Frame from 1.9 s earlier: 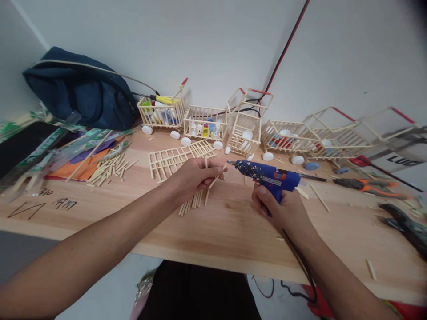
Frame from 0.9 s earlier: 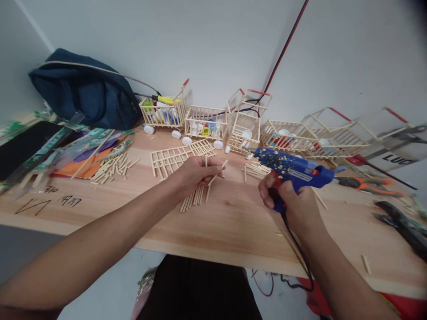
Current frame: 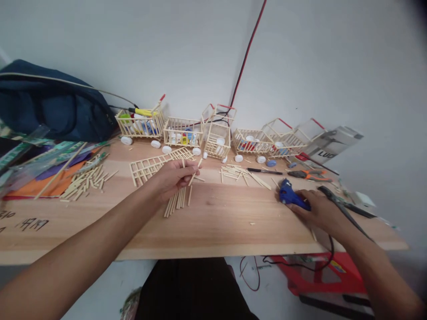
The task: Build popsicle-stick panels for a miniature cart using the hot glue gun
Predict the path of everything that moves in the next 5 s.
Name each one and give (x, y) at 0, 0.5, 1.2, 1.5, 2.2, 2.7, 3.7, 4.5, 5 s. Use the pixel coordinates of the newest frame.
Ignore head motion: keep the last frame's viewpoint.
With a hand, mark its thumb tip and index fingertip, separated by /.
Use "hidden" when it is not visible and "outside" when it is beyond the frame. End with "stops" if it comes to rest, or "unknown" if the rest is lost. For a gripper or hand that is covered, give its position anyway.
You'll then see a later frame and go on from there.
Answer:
thin wooden stick (first side rail): (195, 172) (196, 173) (192, 170) (190, 169) (199, 175) (200, 177) stops
thin wooden stick (crosspiece): (183, 164) (185, 166) (200, 150) (209, 141) (214, 168) (213, 169) stops
left hand: (203, 169)/(199, 169) (204, 170)/(199, 174) (194, 171)/(190, 176) (196, 166)/(193, 170) (207, 171)/(204, 175) (208, 172)/(205, 176) (208, 173)/(206, 176) stops
right hand: (289, 203)/(292, 198) (235, 173)/(231, 172) (180, 164)/(183, 167) (208, 141)/(209, 143) (216, 168)/(218, 174) (214, 169)/(214, 174) (214, 169)/(215, 175) stops

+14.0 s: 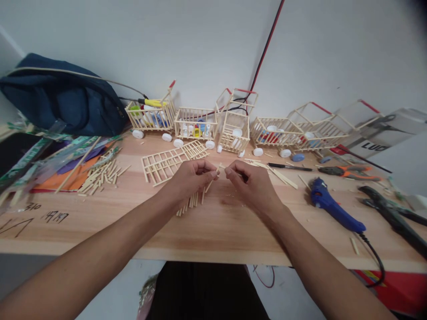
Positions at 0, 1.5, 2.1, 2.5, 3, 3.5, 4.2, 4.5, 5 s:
thin wooden stick (first side rail): (213, 178) (207, 186) (207, 185) (206, 179) (196, 174) (162, 191) (133, 207) (153, 213) (164, 211)
thin wooden stick (crosspiece): (225, 168) (224, 172) (229, 170) (226, 165) (214, 156) (179, 171) (153, 184) (174, 189) (184, 190)
left hand: (220, 174)/(217, 174) (219, 170)/(212, 182) (218, 167)/(212, 177) (215, 164)/(209, 173) (204, 157)/(196, 166) (170, 173)/(163, 184) (141, 188)/(137, 196) (162, 190)/(155, 203) (171, 191)/(165, 203)
right hand: (226, 171)/(229, 180) (224, 174)/(229, 184) (241, 160)/(231, 180) (251, 154)/(233, 171) (226, 172)/(224, 172) (235, 166)/(230, 170) (287, 159)/(283, 160) (213, 181)/(209, 181) (219, 176)/(218, 178)

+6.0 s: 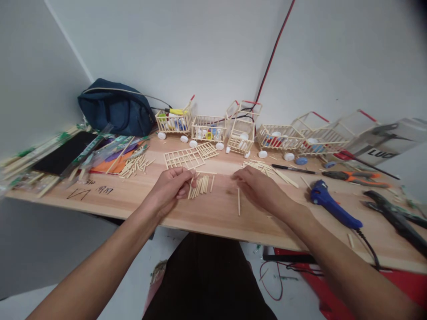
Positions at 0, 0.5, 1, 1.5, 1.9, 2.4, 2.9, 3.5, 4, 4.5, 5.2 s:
thin wooden stick (first side rail): (191, 187) (206, 190) (221, 189) (226, 194) (226, 194) (227, 193) (226, 194) (225, 196) (221, 197) (220, 201) hidden
thin wooden stick (crosspiece): (206, 173) (223, 177) (235, 178) (243, 185) (239, 185) (239, 186) (237, 185) (233, 188) (228, 187) (234, 188) (236, 190)
left hand: (199, 172)/(190, 182) (214, 176)/(207, 186) (229, 176)/(222, 186) (235, 183)/(228, 190) (233, 184)/(227, 189) (233, 184)/(229, 190) (231, 192)/(228, 192) (222, 204)/(227, 204) (220, 186)/(223, 186) (229, 186)/(232, 187) (233, 187)/(230, 191)
right hand: (244, 182)/(238, 184) (237, 197)/(246, 199) (241, 180)/(241, 176) (248, 179)/(245, 182) (244, 186)/(242, 187) (241, 187)/(240, 188) (241, 187)/(241, 189) (238, 190)/(238, 191) (234, 190)/(236, 191) (245, 181)/(240, 183) (245, 191)/(236, 188)

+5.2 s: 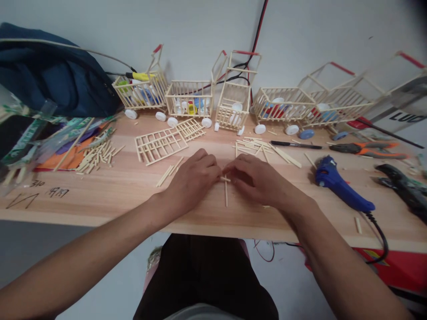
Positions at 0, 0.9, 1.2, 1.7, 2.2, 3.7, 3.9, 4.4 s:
blue hot glue gun: (337, 184) (337, 184) (337, 184) (337, 184) (337, 184) (342, 181) (406, 163) (289, 166)
left hand: (220, 175)/(218, 180) (217, 173)/(213, 179) (218, 174)/(213, 179) (218, 172)/(214, 178) (217, 172)/(213, 178) (217, 171)/(213, 179) (217, 172)/(213, 179) (214, 172)/(220, 168)
right hand: (236, 179)/(224, 176) (232, 184)/(231, 168) (227, 208)/(219, 196) (229, 207)/(224, 195) (228, 203)/(222, 199) (337, 184)/(345, 182) (367, 171)/(356, 175) (288, 172)/(274, 187)

